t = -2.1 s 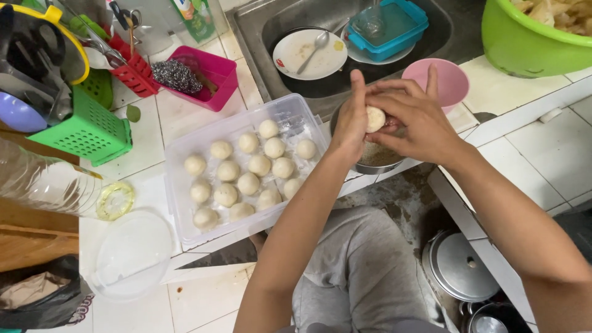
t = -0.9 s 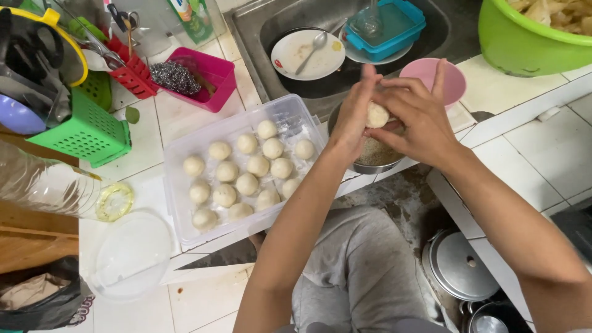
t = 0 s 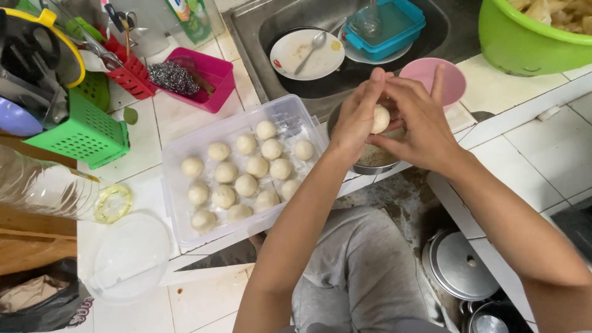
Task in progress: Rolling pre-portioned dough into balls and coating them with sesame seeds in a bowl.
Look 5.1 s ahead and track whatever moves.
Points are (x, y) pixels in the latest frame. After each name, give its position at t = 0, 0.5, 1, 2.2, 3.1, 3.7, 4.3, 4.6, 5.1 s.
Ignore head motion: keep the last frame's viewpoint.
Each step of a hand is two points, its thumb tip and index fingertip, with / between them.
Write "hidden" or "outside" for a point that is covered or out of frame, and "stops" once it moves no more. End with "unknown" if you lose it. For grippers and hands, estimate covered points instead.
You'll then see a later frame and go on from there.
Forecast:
sesame-coated dough ball: (379, 118) (370, 116) (366, 126) (371, 122) (373, 127) (385, 119) (369, 139) (373, 140) (369, 137)
left hand: (374, 70)/(393, 77) (336, 70)/(381, 85) (332, 73)/(383, 90) (330, 71)/(385, 87) (329, 78)/(390, 89) (329, 73)/(358, 78) (320, 84)/(349, 85) (320, 85)/(349, 85) (317, 77)/(347, 75)
right hand: (365, 139)/(375, 81) (365, 133)/(359, 100) (362, 151)/(356, 101) (368, 146)/(371, 107) (364, 149)/(362, 104) (380, 134)/(370, 102) (388, 136)/(384, 129) (377, 132)/(364, 125) (369, 154)/(360, 122)

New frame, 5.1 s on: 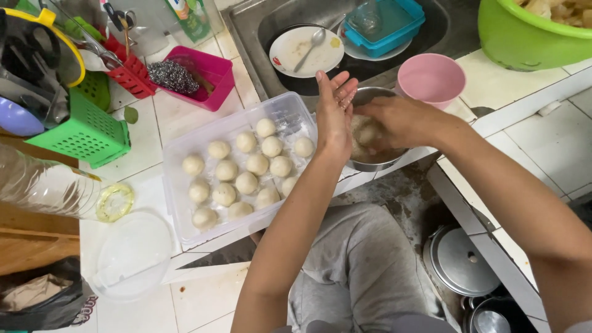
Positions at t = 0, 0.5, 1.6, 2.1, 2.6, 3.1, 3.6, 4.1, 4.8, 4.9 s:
sesame-coated dough ball: (369, 134) (365, 138) (368, 117) (366, 118) (360, 114) (370, 114) (370, 114) (365, 117) (346, 110) (346, 110)
left hand: (316, 74)/(347, 72) (319, 73)/(348, 70) (341, 79)/(381, 91) (332, 71)/(375, 88) (324, 66)/(369, 87) (328, 73)/(376, 82) (339, 65)/(383, 82) (325, 69)/(375, 84) (312, 68)/(353, 71) (318, 70)/(353, 74)
right hand: (370, 151)/(360, 119) (368, 157)/(360, 129) (377, 141)/(358, 101) (366, 138)/(354, 105) (361, 133)/(358, 92) (373, 136)/(360, 88) (368, 140)/(358, 98) (367, 145)/(361, 85) (375, 134)/(377, 130) (379, 124)/(377, 118)

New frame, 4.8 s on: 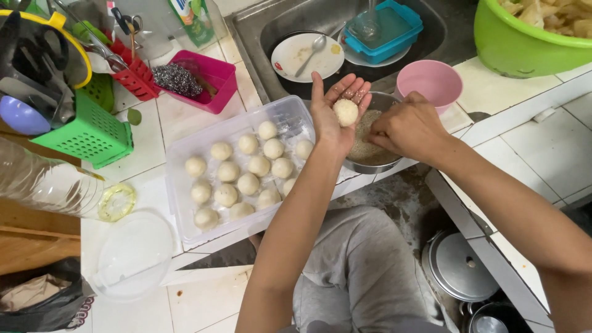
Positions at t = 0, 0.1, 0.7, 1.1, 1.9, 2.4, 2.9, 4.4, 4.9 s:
sesame-coated dough ball: (345, 113) (345, 113) (372, 116) (376, 114) (370, 114) (363, 108) (367, 116) (384, 111) (381, 118)
left hand: (313, 72)/(352, 76) (318, 74)/(352, 78) (352, 68)/(383, 87) (381, 68)/(394, 81) (346, 66)/(384, 78) (323, 74)/(373, 79) (326, 75)/(375, 82) (345, 66)/(391, 77) (336, 68)/(388, 79)
right hand: (373, 136)/(375, 133) (377, 127)/(375, 121) (365, 143)/(356, 98) (366, 138)/(360, 104) (367, 144)/(358, 95) (372, 130)/(370, 81) (366, 138)/(353, 95) (369, 136)/(367, 95) (367, 146)/(365, 99)

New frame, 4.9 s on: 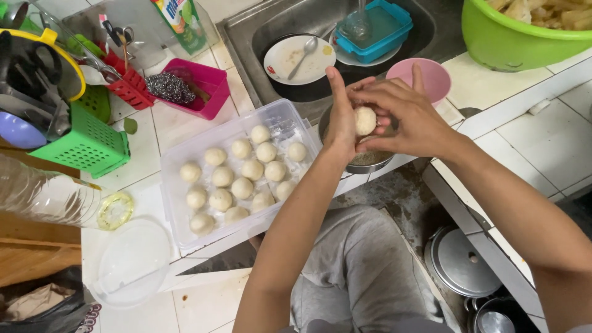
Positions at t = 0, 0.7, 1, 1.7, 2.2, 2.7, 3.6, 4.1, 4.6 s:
sesame-coated dough ball: (364, 120) (364, 119) (410, 98) outside outside hidden hidden hidden hidden
left hand: (322, 71)/(376, 79) (319, 75)/(380, 84) (319, 79)/(373, 85) (318, 106)/(351, 112) (331, 109)/(364, 113) (274, 122)/(326, 113) (299, 79)/(334, 85) (299, 75)/(340, 71) (306, 70)/(353, 70)
right hand: (356, 147)/(352, 101) (361, 140)/(350, 105) (389, 126)/(394, 67) outside unknown

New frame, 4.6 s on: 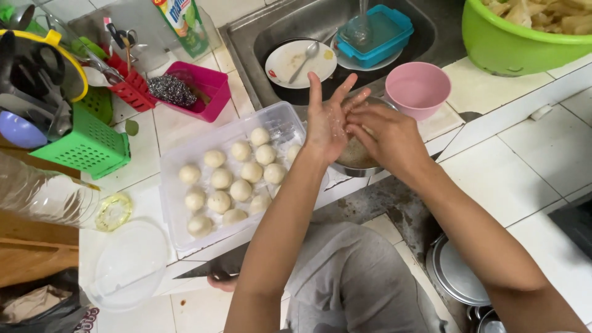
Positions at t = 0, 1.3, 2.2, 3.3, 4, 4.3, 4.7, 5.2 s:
left hand: (306, 74)/(353, 74) (290, 57)/(338, 65) (293, 63)/(347, 61) (306, 101)/(348, 103) (302, 95)/(350, 109) (305, 95)/(352, 105) (301, 87)/(340, 95) (312, 79)/(347, 89)
right hand: (347, 127)/(344, 120) (368, 127)/(367, 127) (379, 124)/(370, 124) (363, 137)/(338, 129) (374, 120)/(360, 114) (368, 127)/(347, 122) (360, 139)/(348, 134) (349, 150)/(345, 151)

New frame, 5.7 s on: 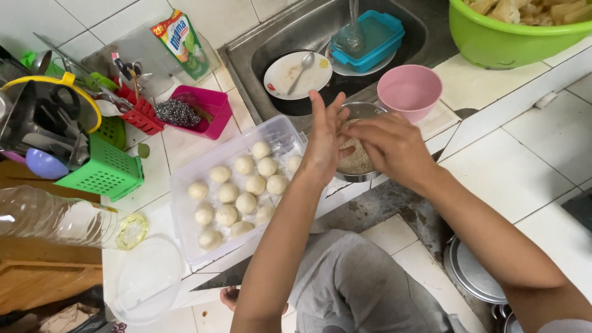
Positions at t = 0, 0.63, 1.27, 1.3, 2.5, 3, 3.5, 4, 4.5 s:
left hand: (307, 92)/(341, 94) (299, 99)/(337, 97) (293, 107)/(336, 108) (293, 106)/(337, 107) (287, 108)/(332, 104) (300, 119)/(325, 104) (287, 118)/(323, 98) (210, 176)/(240, 146) (208, 201)/(202, 179)
right hand: (359, 135)/(344, 135) (358, 146)/(345, 140) (354, 162)/(328, 148) (347, 168)/(322, 154) (364, 144)/(342, 139) (366, 124)/(380, 137) (361, 147)/(351, 145) (358, 140)/(365, 145) (301, 145)/(281, 131)

